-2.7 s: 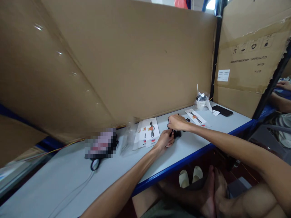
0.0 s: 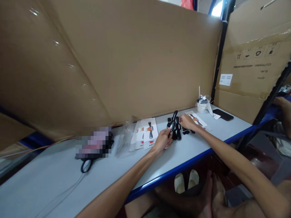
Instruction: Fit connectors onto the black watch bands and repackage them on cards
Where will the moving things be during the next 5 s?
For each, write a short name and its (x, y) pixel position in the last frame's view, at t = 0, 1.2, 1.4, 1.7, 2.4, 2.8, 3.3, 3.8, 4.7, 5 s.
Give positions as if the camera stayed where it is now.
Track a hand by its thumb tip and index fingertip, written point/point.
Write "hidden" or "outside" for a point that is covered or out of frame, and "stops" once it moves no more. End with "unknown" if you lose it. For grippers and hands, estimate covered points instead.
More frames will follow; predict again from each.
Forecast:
black double-handled band: (173, 124) (156, 121) (162, 121) (168, 122) (170, 122) (163, 124) (164, 127) (166, 129) (166, 135) (167, 136)
black double-handled band: (178, 128) (178, 128) (178, 128) (178, 128) (178, 128) (178, 128) (178, 128) (178, 128) (182, 137) (181, 135)
black double-handled band: hidden (174, 129) (174, 129) (174, 129) (174, 129) (174, 129) (174, 129) (174, 129) (175, 136) (176, 135)
small black connector cap: hidden hidden hidden hidden (168, 121) (186, 113) hidden hidden hidden hidden
left hand: (172, 126)/(170, 133) (157, 121)/(158, 128) (161, 122)/(161, 130) (168, 124)/(166, 132) (171, 124)/(167, 134) (164, 128)/(162, 131) (167, 133)/(161, 133) (166, 135)/(164, 133) (165, 134)/(161, 133) (167, 130)/(168, 130)
right hand: (182, 122)/(179, 122) (181, 116)/(180, 120) (187, 120)/(187, 123) (186, 121)/(188, 121) (167, 124)/(166, 124) (185, 111)/(186, 115) (185, 123)/(188, 123) (168, 120)/(172, 117) (166, 124)/(169, 124) (173, 120)/(175, 119)

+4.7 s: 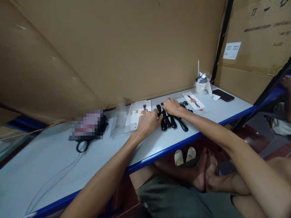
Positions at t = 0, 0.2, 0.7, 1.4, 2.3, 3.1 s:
black double-handled band: (161, 117) (162, 118) hidden hidden (160, 110) (160, 110)
left hand: (160, 116)/(157, 115) (162, 112)/(163, 112) (168, 112)/(169, 109) (169, 111)/(171, 111) (167, 116)/(171, 116) (152, 109)/(159, 107)
right hand: (162, 106)/(165, 106) (168, 102)/(171, 101) (182, 94)/(183, 95) (168, 88)/(170, 92) (170, 81)/(171, 88) (170, 85)/(175, 94)

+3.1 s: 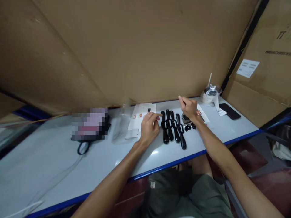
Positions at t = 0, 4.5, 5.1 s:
left hand: (158, 120)/(164, 119) (169, 158)/(172, 152) (188, 150)/(185, 127)
right hand: (179, 97)/(182, 106) (183, 93)/(185, 103) (185, 101)/(188, 109)

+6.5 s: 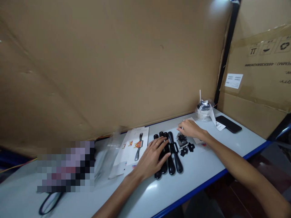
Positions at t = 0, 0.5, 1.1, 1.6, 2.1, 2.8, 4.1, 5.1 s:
black double-handled band: (174, 150) (176, 150) (178, 148) (169, 136) (151, 141) (148, 143) (146, 142) (151, 143)
slotted silver metal plate: hidden hidden hidden hidden hidden hidden (179, 129) (153, 140)
small black connector cap: hidden hidden hidden hidden hidden (179, 131) (170, 132) hidden
left hand: (168, 152)/(170, 141) (173, 156)/(172, 143) (170, 156)/(171, 147) (162, 138)/(162, 136) (155, 139)/(155, 147) (153, 139)/(154, 148) (150, 139)/(154, 147) (155, 141)/(157, 149)
right hand: (179, 129)/(181, 131) (168, 133)/(174, 134) (168, 136)/(171, 136) (166, 121)/(172, 123) (176, 130)/(180, 131) (179, 129)/(181, 131) (174, 127)/(178, 126) (158, 139)/(162, 138)

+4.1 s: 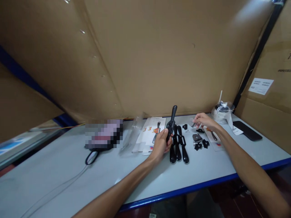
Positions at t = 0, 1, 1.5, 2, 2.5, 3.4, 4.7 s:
slotted silver metal plate: (194, 125) (172, 129) stops
left hand: (171, 126)/(172, 135) (175, 129)/(174, 138) (176, 130)/(175, 137) (175, 130)/(174, 139) stops
right hand: (190, 122)/(194, 122) (177, 128)/(179, 129) (176, 129)/(179, 132) (177, 128)/(179, 131) (175, 128)/(179, 133) (176, 131)/(179, 132) (175, 130)/(178, 133)

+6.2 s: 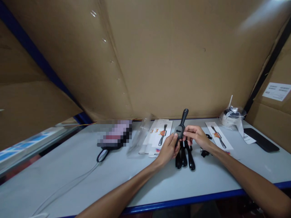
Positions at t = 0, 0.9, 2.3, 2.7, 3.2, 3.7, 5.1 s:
right hand: (182, 133)/(185, 136) (182, 133)/(185, 136) (183, 132)/(184, 136) (199, 121)/(203, 135) unknown

